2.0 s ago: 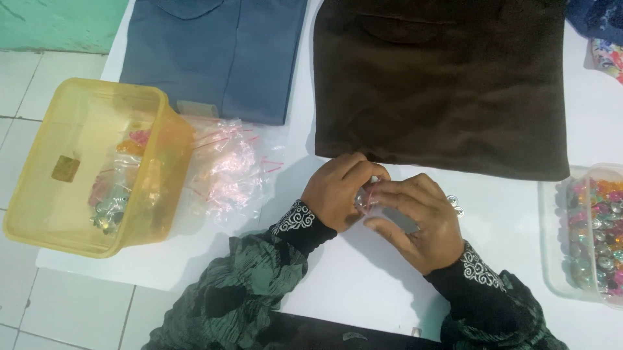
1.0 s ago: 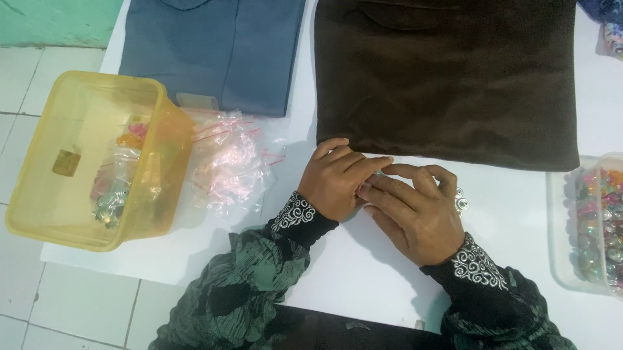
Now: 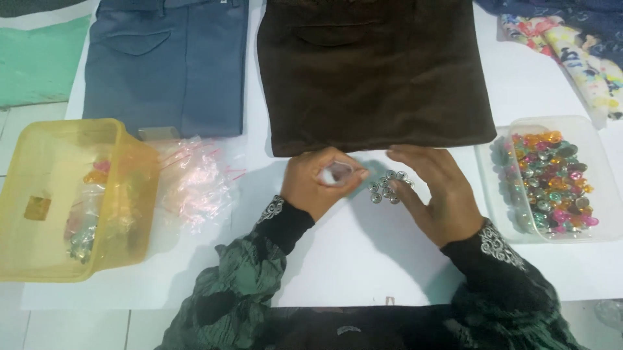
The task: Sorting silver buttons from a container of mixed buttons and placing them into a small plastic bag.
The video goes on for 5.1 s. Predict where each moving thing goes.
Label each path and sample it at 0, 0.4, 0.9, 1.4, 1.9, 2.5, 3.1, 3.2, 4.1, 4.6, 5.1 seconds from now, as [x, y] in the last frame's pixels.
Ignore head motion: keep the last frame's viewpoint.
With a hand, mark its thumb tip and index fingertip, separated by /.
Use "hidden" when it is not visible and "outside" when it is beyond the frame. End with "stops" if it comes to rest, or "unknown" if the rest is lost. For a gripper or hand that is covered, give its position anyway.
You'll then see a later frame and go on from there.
small clear zip bag: [336, 174] [349, 178] [346, 179] [349, 176] [343, 172] [340, 171] [342, 175] [343, 175] [351, 178] [344, 172] [346, 175]
left hand: [366, 174]/[358, 170] [373, 179]/[365, 178] [370, 184]/[358, 181] [371, 182]/[360, 181] [370, 178]/[360, 175] [363, 175]/[358, 172] [366, 179]/[360, 176] [366, 181]/[360, 177] [375, 189]/[364, 186] [369, 176]/[361, 178] [368, 180]/[362, 177]
right hand: [390, 182]/[386, 158] [377, 202]/[366, 191] [393, 183]/[384, 181] [345, 172]/[333, 167] [373, 175]/[366, 162] [361, 215]/[348, 196] [382, 208]/[373, 199] [387, 212]/[375, 204] [378, 170]/[365, 168] [378, 226]/[365, 200] [373, 210]/[368, 210]

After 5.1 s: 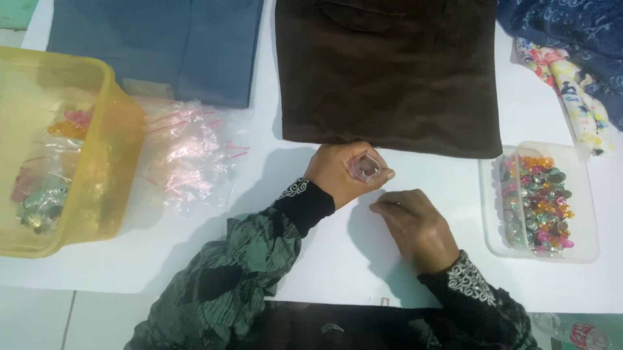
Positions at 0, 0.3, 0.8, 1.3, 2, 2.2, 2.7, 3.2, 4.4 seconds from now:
small clear zip bag: [365, 168] [365, 170] [369, 174] [366, 172] [367, 172] [366, 172] [369, 175] [365, 173] [394, 160]
left hand: [388, 177]/[381, 173] [389, 179]/[382, 174] [393, 185]/[382, 180] [392, 181]/[381, 179] [393, 183]/[382, 180] [393, 183]/[382, 180] [394, 185]/[383, 181] [386, 190]/[381, 180] [391, 189]/[388, 163]
right hand: [383, 207]/[377, 206] [392, 199]/[387, 198] [414, 175]/[406, 172] [403, 228]/[393, 214] [401, 248]/[384, 233] [390, 247]/[384, 230] [415, 206]/[405, 202] [372, 182]/[372, 168] [408, 139]/[402, 150]

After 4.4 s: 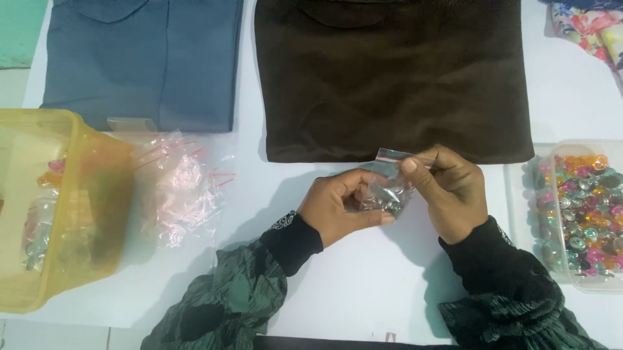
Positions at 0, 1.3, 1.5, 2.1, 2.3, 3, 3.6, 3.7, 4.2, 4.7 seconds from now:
small clear zip bag: [390, 183] [378, 187] [376, 187] [375, 188] [369, 187] [380, 148] [384, 164] [389, 168] [376, 187] [367, 184]
left hand: [388, 218]/[386, 185] [383, 186]/[378, 174] [378, 178]/[374, 172] [375, 177]/[372, 177] [369, 170]/[367, 170] [374, 182]/[371, 158] [374, 178]/[373, 157] [378, 181]/[374, 160] [371, 175]/[370, 170] [354, 162]/[366, 164]
right hand: [405, 158]/[400, 170] [386, 170]/[388, 184] [388, 169]/[385, 180] [388, 176]/[388, 181] [374, 183]/[377, 184] [384, 174]/[388, 164] [382, 174]/[385, 163] [383, 170]/[386, 166] [387, 167]/[385, 169] [375, 180]/[375, 175]

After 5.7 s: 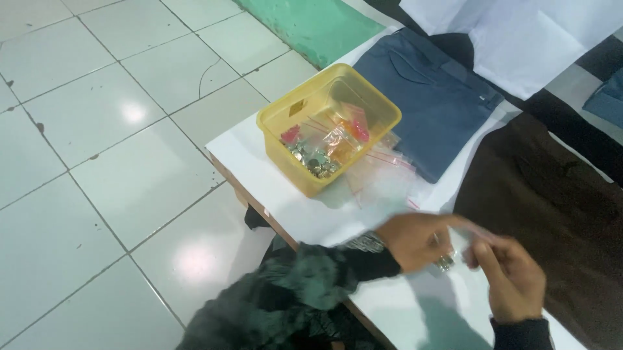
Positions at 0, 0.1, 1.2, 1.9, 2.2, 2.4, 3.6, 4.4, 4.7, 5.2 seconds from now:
small clear zip bag: [455, 245] [419, 197] hidden hidden hidden hidden hidden hidden hidden hidden
left hand: [446, 245]/[484, 233] [417, 201]/[437, 170] [449, 186]/[456, 164] outside outside outside outside outside outside outside
right hand: [478, 245]/[476, 245] [444, 197]/[441, 190] [500, 335]/[503, 315] outside outside outside outside outside outside outside

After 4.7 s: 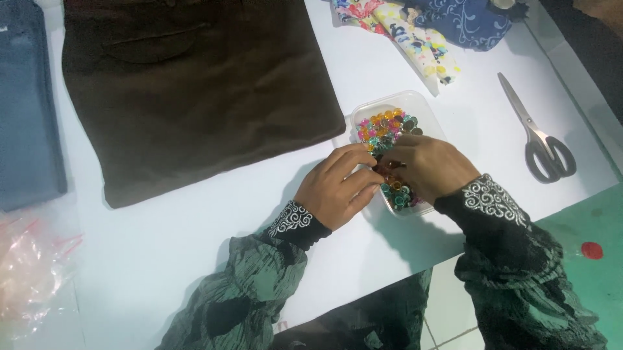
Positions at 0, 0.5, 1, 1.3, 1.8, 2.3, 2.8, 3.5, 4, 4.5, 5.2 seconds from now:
left hand: [377, 185]/[376, 180] [375, 185]/[376, 181] [370, 174]/[376, 160] [367, 152]/[377, 124] [393, 129]/[412, 115] [386, 157]/[383, 155] [373, 156]/[368, 156] [404, 141]/[397, 141] [405, 155]/[406, 151] [397, 162]/[393, 165] [433, 160]/[423, 158]
right hand: [393, 171]/[383, 162] [393, 169]/[387, 157] [401, 157]/[394, 143] [395, 152]/[384, 136] [420, 190]/[397, 189] [418, 161]/[410, 154] [419, 168]/[415, 162] [413, 176]/[410, 172] [471, 148]/[455, 137] [427, 185]/[425, 176] [468, 168]/[453, 162]

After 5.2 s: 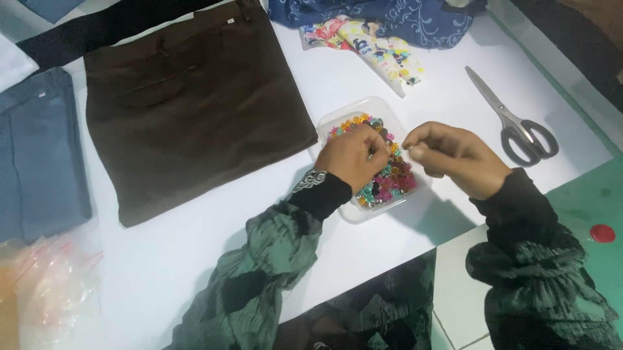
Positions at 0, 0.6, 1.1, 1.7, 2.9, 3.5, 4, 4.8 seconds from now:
dark round button: [410, 148] [388, 135] hidden hidden hidden hidden hidden hidden
left hand: [384, 152]/[378, 151] [363, 140]/[368, 145] [348, 138]/[353, 133] [352, 156]/[352, 161] [330, 144]/[336, 136] [333, 143]/[338, 140] [354, 150]/[352, 154] [363, 166]/[350, 164]
right hand: [411, 154]/[401, 151] [394, 130]/[378, 147] [381, 149]/[377, 140] [371, 165]/[368, 159] [368, 125]/[368, 122] [366, 138]/[366, 131] [384, 138]/[383, 135] [385, 151]/[385, 148]

